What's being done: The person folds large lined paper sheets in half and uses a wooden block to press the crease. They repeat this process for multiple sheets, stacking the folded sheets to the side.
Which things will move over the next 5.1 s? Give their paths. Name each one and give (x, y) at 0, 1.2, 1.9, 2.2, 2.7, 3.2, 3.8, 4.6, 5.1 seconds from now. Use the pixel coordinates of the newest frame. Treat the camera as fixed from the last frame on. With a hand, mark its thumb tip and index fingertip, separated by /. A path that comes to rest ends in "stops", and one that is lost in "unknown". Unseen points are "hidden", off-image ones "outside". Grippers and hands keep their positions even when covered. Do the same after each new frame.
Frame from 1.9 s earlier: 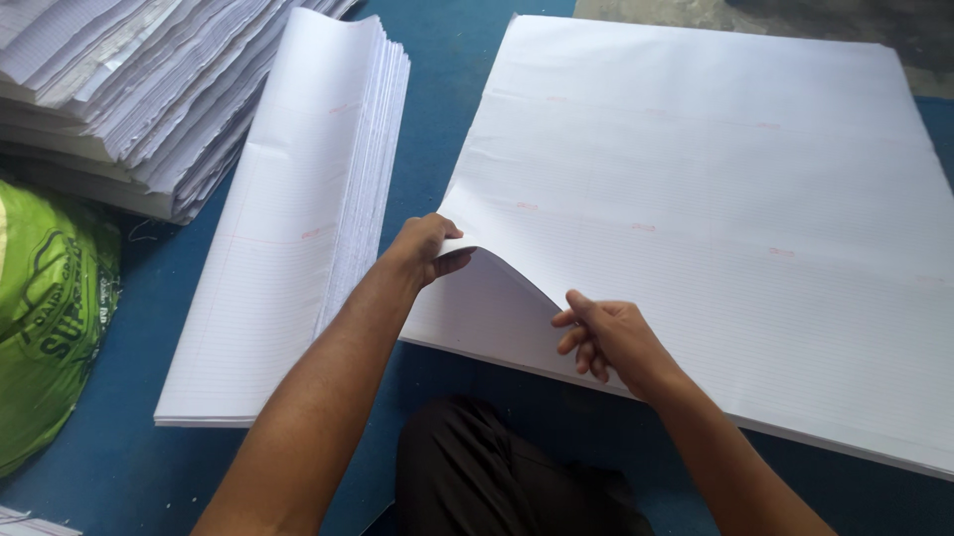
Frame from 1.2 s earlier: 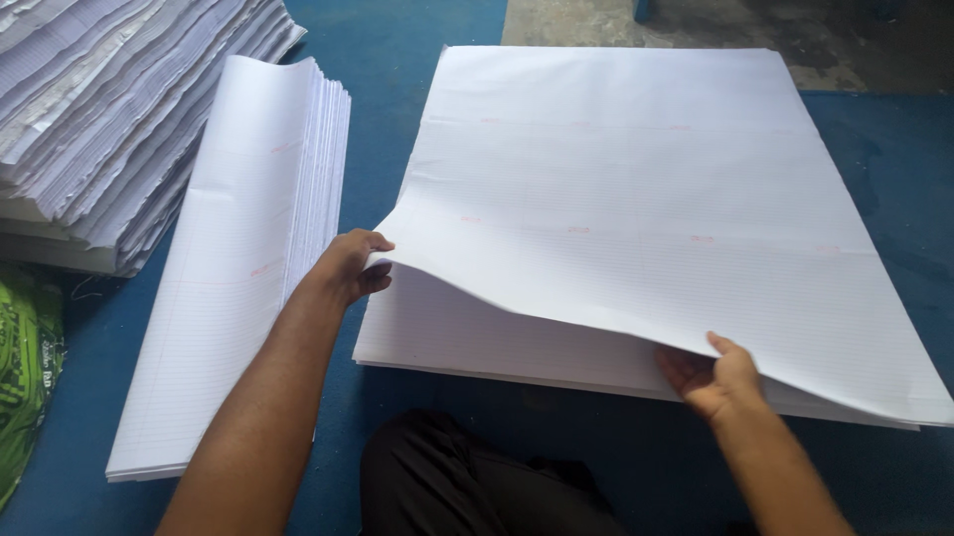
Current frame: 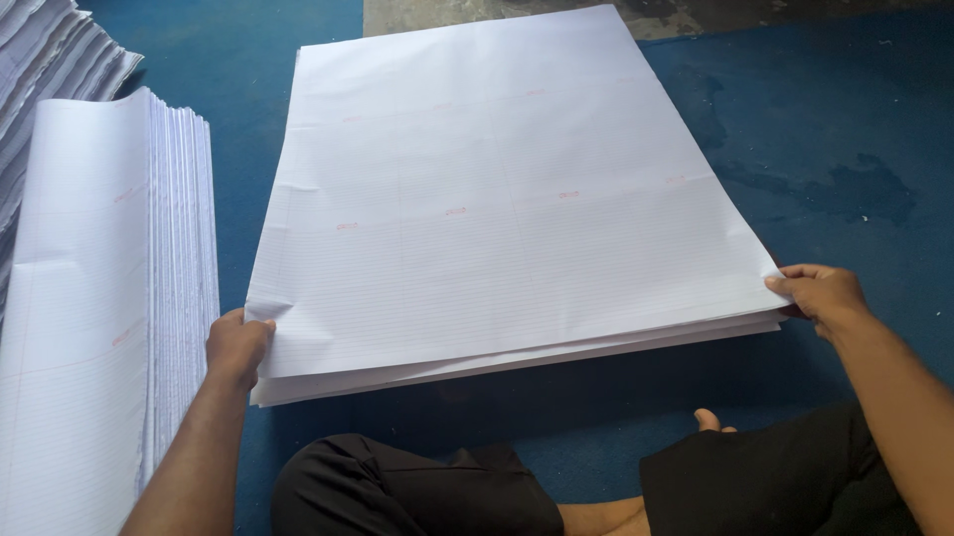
bunch of large lined paper sheets: (484, 179) (484, 185) (484, 186) (485, 189) (474, 187) (468, 193) (453, 202) (458, 196) (447, 202)
left hand: (268, 326)/(262, 318) (262, 334)/(253, 324) (252, 345)/(241, 351) (249, 348)/(242, 354) (252, 343)/(210, 336) (448, 254)/(445, 254) (635, 264)/(638, 270) (618, 224)/(625, 227) (579, 208)/(599, 210)
right hand: (771, 280)/(775, 281) (768, 302)/(778, 300) (766, 302)/(785, 312) (763, 303)/(781, 314) (756, 308)/(774, 308) (747, 307)/(762, 310) (744, 282)/(737, 297) (678, 315)/(698, 337) (693, 360)/(723, 374)

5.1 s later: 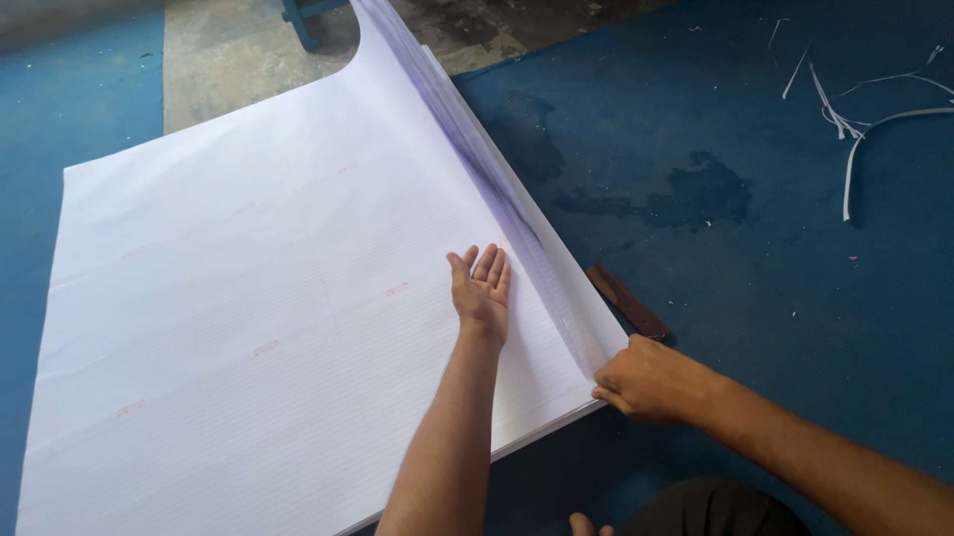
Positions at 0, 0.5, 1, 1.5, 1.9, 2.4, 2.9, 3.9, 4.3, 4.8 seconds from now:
left hand: (447, 259)/(476, 249) (463, 247)/(476, 239) (464, 224)/(474, 221) (507, 211)/(503, 218) (503, 221)/(508, 241) (506, 230)/(478, 202) (527, 215)/(502, 211) (512, 233)/(486, 199) (513, 218)/(507, 210) (523, 218)/(508, 211)
right hand: (594, 398)/(626, 404) (604, 408)/(632, 410) (603, 417)/(639, 415) (607, 418)/(643, 416) stops

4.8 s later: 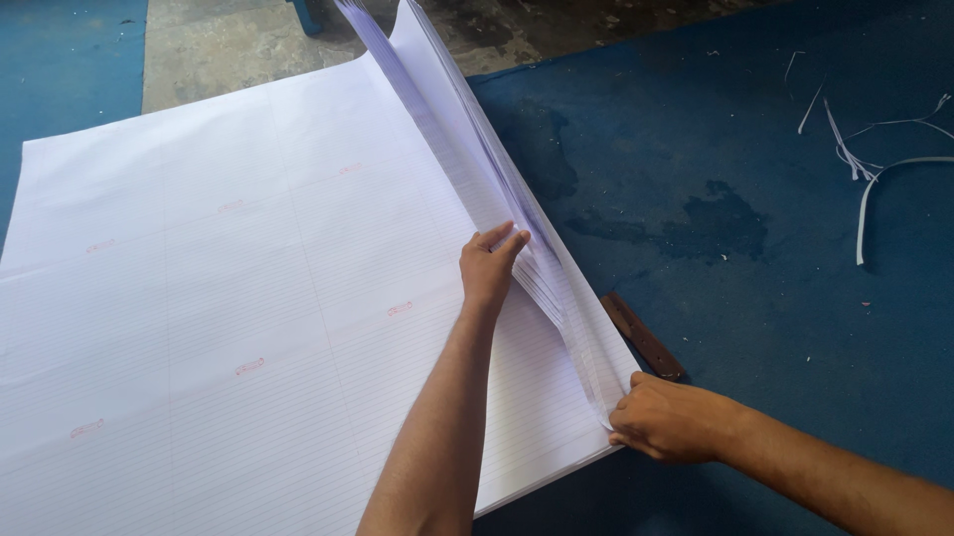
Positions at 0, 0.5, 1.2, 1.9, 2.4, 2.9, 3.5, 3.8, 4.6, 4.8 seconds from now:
left hand: (528, 233)/(511, 223) (524, 234)/(520, 244) (518, 245)/(501, 237) (522, 225)/(514, 222) (515, 243)/(507, 256) (512, 239)/(516, 221) (536, 222)/(521, 229) (529, 226)/(520, 230) (522, 232)/(517, 248) (515, 237)/(509, 248)

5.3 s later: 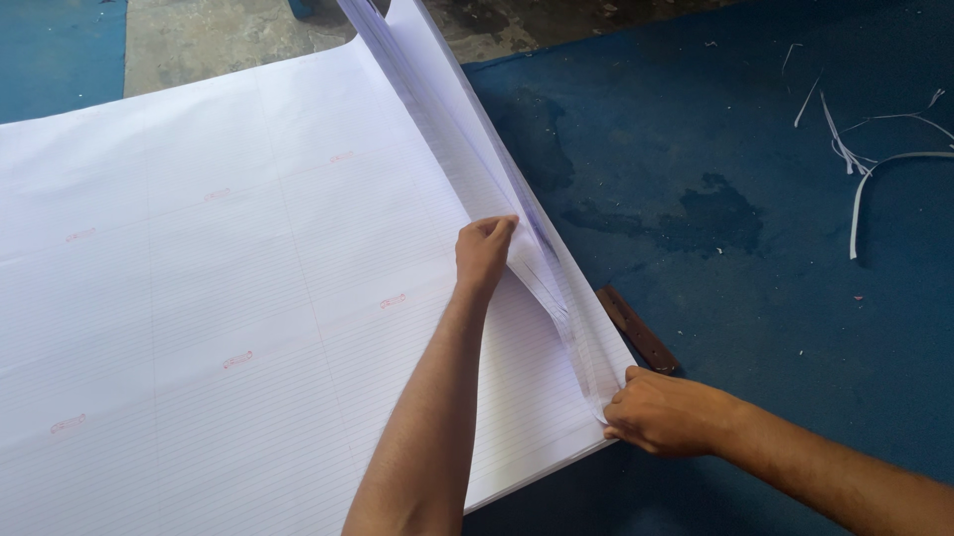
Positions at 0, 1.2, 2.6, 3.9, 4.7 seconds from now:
bunch of large lined paper sheets: (273, 295) (270, 291) (281, 288) (324, 265) (343, 254)
left hand: (513, 218)/(513, 223) (490, 220)/(497, 240) (592, 314)/(603, 320) (331, 439)/(354, 427) outside/(89, 530)
right hand: (605, 442)/(635, 439) (548, 333)/(584, 321) (591, 316)/(587, 307) (610, 284)/(613, 281) (615, 289)/(626, 280)

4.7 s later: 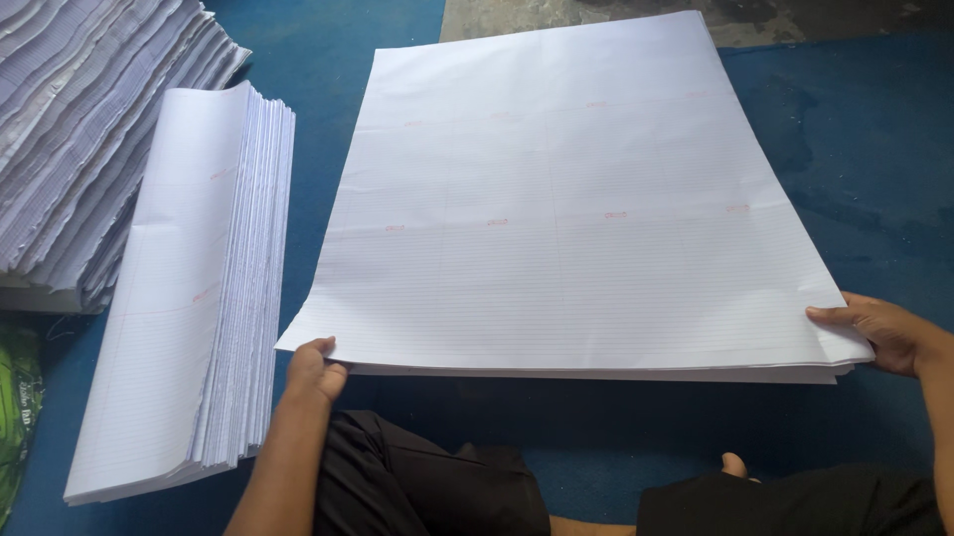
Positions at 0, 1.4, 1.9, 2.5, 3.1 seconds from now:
bunch of large lined paper sheets: (552, 197) (568, 234) (568, 246) stops
left hand: (329, 337)/(330, 335) (348, 213)/(336, 212) (356, 146)/(332, 145) (405, 125)/(386, 112) (418, 105)/(423, 121)
right hand: (809, 308)/(824, 308) (774, 182)/(808, 174) (740, 116)/(765, 108) (691, 97)/(700, 98) (686, 90)/(684, 96)

